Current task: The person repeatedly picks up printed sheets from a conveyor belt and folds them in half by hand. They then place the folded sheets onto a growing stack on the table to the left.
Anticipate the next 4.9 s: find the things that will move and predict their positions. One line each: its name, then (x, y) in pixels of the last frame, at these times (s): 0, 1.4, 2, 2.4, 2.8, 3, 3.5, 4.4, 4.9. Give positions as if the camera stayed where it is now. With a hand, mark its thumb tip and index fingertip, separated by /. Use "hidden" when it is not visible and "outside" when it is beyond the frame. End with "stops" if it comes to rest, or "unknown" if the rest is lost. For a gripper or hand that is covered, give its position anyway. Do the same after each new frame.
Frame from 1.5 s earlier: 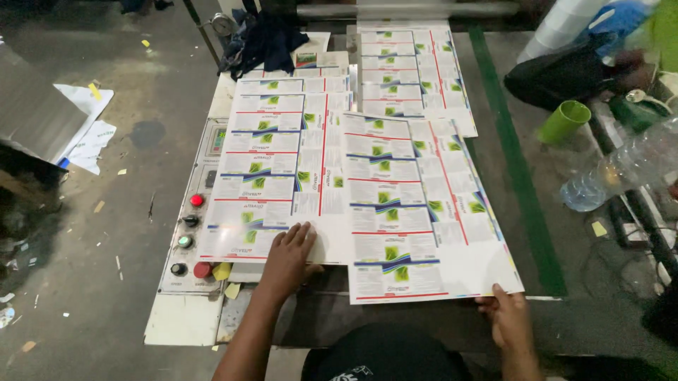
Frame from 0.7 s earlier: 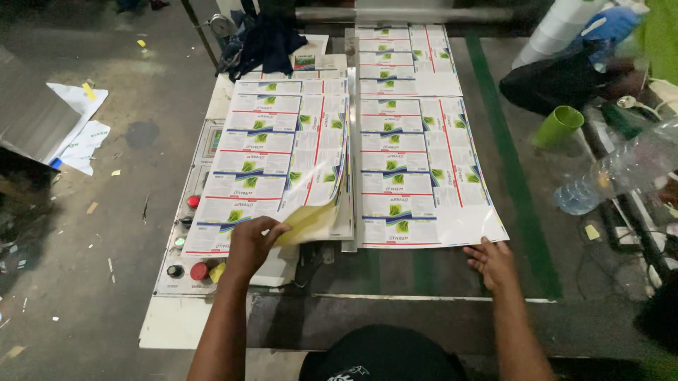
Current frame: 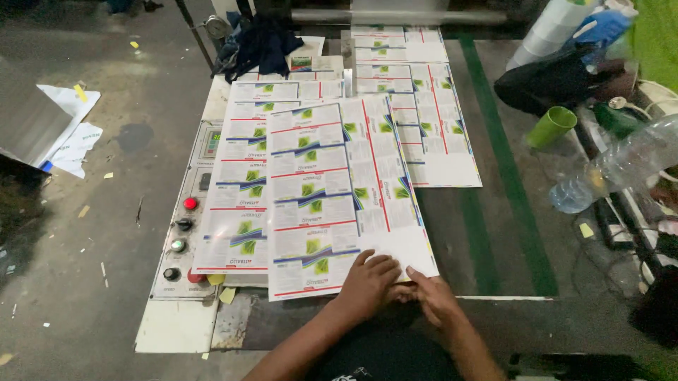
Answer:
printed label sheet: (339, 185) (418, 172) (402, 75) (402, 75) (402, 75) (402, 75) (402, 75) (402, 75) hidden
printed label sheet: (246, 175) (279, 179) (315, 172) (369, 197) (438, 215) (434, 212) (417, 173) (381, 59) (381, 59)
printed label sheet: hidden hidden (240, 190) (240, 190) (295, 172) (295, 168) (282, 175) (358, 220) (432, 216)
left hand: (402, 289)/(395, 272) (291, 243)/(290, 241) (370, 261)/(364, 251) (379, 285)/(377, 269) (313, 273)/(311, 252) (308, 260)/(308, 251) (300, 245)/(298, 242) (332, 243)/(330, 231) (305, 231)/(298, 223)
right hand: (413, 269)/(402, 270) (484, 258)/(487, 249) (410, 273)/(402, 254) (442, 272)/(438, 269) (502, 299)/(504, 293) (499, 298)/(499, 294) (476, 257)/(475, 254) (466, 277)/(464, 274) (514, 298)/(515, 292)

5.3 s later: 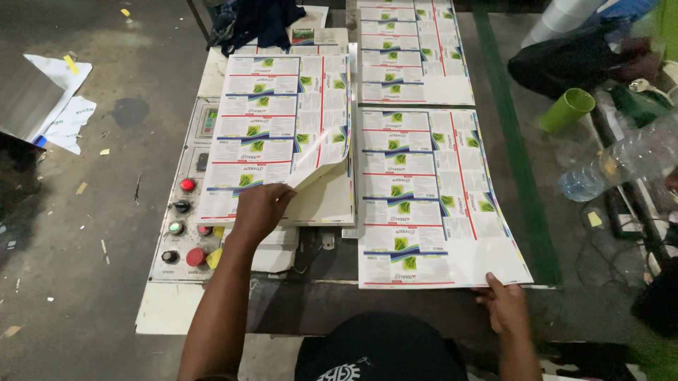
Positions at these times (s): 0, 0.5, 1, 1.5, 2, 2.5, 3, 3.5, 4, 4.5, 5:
printed label sheet: (429, 190) (409, 68) (409, 68) (409, 68) (409, 68) (409, 68) (409, 68) (409, 68) hidden hidden hidden
printed label sheet: (281, 135) (268, 134) (319, 190) (380, 213) (440, 211) (427, 171) (392, 49) stops
printed label sheet: hidden (228, 143) (228, 143) (228, 143) (228, 143) (274, 139) (267, 195) (339, 213) (427, 208) (434, 201) (428, 170)
printed label sheet: hidden hidden hidden hidden hidden hidden hidden (228, 155) (228, 155) (264, 143) (259, 129)
left hand: (292, 196)/(293, 195) (260, 167)/(256, 169) (393, 267)/(392, 254) (332, 236)/(328, 218) (309, 226)/(302, 206) (298, 211)/(298, 211) (337, 248)/(336, 243) (375, 267)/(374, 256) (323, 226)/(309, 197) (309, 209)/(310, 209) (311, 217)/(304, 220)
right hand: (490, 275)/(490, 271) (482, 256)/(485, 249) (412, 257)/(404, 253) (472, 264)/(471, 258) (514, 287)/(516, 281) (483, 236)/(484, 231) (444, 257)/(442, 248) (440, 266)/(434, 264) (505, 288)/(502, 284) (499, 284)/(496, 282) (491, 250)/(490, 248)

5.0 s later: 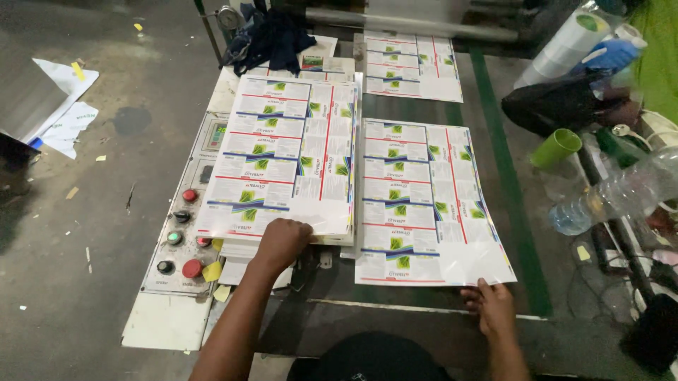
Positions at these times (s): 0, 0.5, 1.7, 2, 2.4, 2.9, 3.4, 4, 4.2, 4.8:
printed label sheet: (426, 198) (420, 131) (427, 57) (427, 57) (427, 57) (427, 57) hidden hidden hidden hidden
printed label sheet: (286, 153) (293, 117) (445, 195) (445, 183) (446, 140) (478, 104) stops
printed label sheet: hidden hidden (287, 151) (287, 151) (290, 152) (290, 153) (354, 180) (456, 210) (459, 195) (472, 100)
printed label sheet: hidden hidden hidden hidden hidden hidden (242, 159) (242, 159) (291, 152) (290, 170)
left hand: (308, 237)/(301, 239) (307, 233)/(307, 235) (315, 244)/(310, 222) (306, 237)/(305, 223) (302, 236)/(302, 233) (298, 218)/(294, 222) (371, 259)/(373, 247) (325, 247)/(319, 224) (310, 241)/(309, 227) (312, 232)/(307, 231)
right hand: (481, 278)/(480, 277) (468, 193)/(463, 194) (490, 289)/(488, 287) (480, 275)/(477, 274) (466, 219)/(463, 219) (452, 264)/(450, 255) (397, 265)/(388, 254) (483, 287)/(480, 284) (487, 273)/(484, 269) (460, 224)/(461, 218)

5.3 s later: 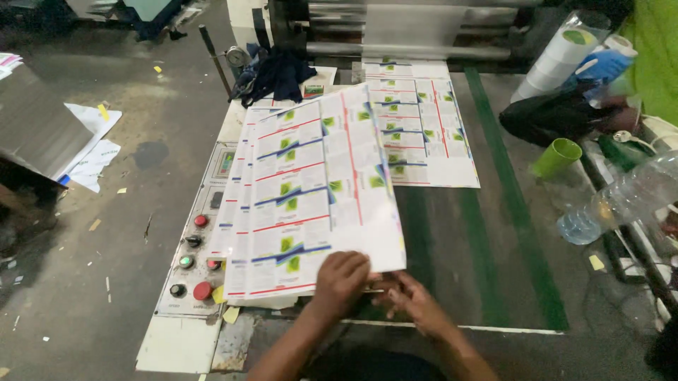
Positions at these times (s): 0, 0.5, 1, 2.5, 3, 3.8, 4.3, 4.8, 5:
printed label sheet: (318, 196) (415, 221) (432, 208) (385, 93) (385, 93) (385, 93) (385, 93) hidden hidden
printed label sheet: (242, 212) (290, 205) (298, 201) (413, 215) (425, 207) (400, 94) stops
printed label sheet: hidden hidden hidden (285, 171) (290, 172) (319, 206) (383, 222) (431, 220) (425, 214)
printed label sheet: hidden hidden hidden hidden hidden (254, 167) (254, 167) (297, 160) (301, 158)
left hand: (373, 274)/(366, 263) (351, 286)/(344, 267) (311, 293)/(300, 255) (335, 263)/(326, 232) (319, 240)/(318, 240) (383, 292)/(380, 285) (341, 256)/(337, 239) (326, 255)/(321, 238) (320, 244)/(318, 243)
right hand: (396, 283)/(388, 270) (481, 298)/(479, 296) (501, 279)/(502, 274) (480, 293)/(479, 290) (477, 285)/(478, 282) (409, 290)/(402, 286) (471, 300)/(468, 299) (509, 320)/(506, 319) (500, 314)/(497, 312)

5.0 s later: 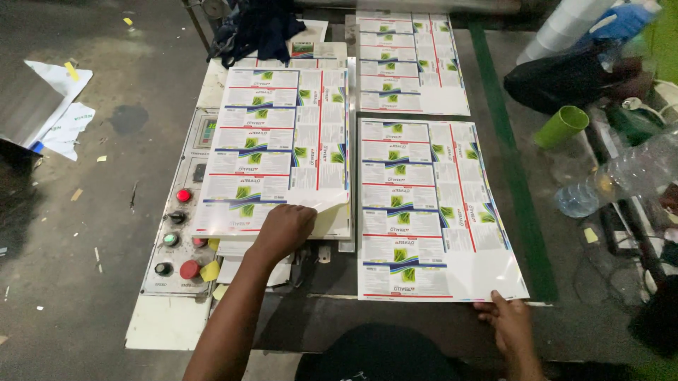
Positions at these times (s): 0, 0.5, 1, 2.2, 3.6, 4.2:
printed label sheet: (429, 203) (419, 162) (419, 162) (419, 162) hidden hidden
printed label sheet: (281, 146) (264, 174) (306, 237) (433, 204) (415, 65) (415, 65)
printed label sheet: hidden hidden (235, 147) (279, 150) (284, 157) (384, 189)
left hand: (312, 223)/(310, 222) (313, 233)/(310, 231) (397, 291)/(389, 284) (313, 219)/(314, 215) (356, 243)/(356, 236) (345, 235)/(340, 216)
right hand: (494, 292)/(491, 289) (476, 250)/(476, 246) (412, 276)/(402, 281) (494, 291)/(492, 291) (432, 215)/(429, 209) (466, 255)/(459, 258)

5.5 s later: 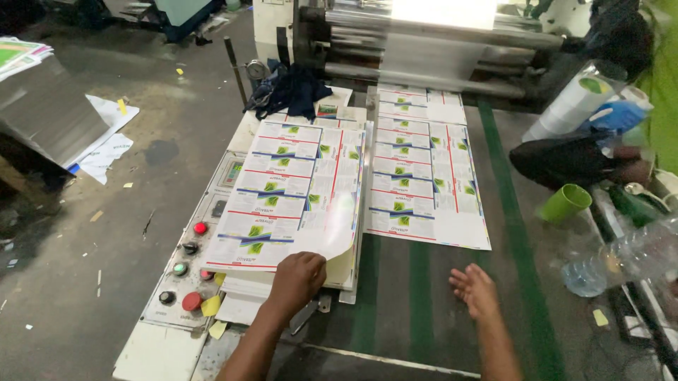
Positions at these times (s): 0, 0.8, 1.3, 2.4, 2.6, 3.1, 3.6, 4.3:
printed label sheet: (295, 190) (335, 241) (430, 237) (431, 161) stops
printed label sheet: hidden (255, 189) (255, 189) (291, 194) (302, 211) (325, 244) (388, 243) (427, 181)
printed label sheet: hidden hidden hidden hidden hidden (258, 206) (258, 206) (321, 170)
left hand: (323, 269)/(321, 265) (385, 325)/(382, 315) (330, 288)/(320, 256) (310, 267)/(306, 267) (340, 290)/(337, 285) (380, 340)/(377, 331) (330, 288)/(331, 282) (298, 263)/(304, 259)
right hand: (468, 268)/(469, 263) (417, 311)/(409, 316) (505, 335)/(502, 339) (458, 287)/(455, 281) (422, 304)/(415, 297) (390, 318)/(382, 323) (457, 315)/(453, 313) (472, 240)/(470, 237)

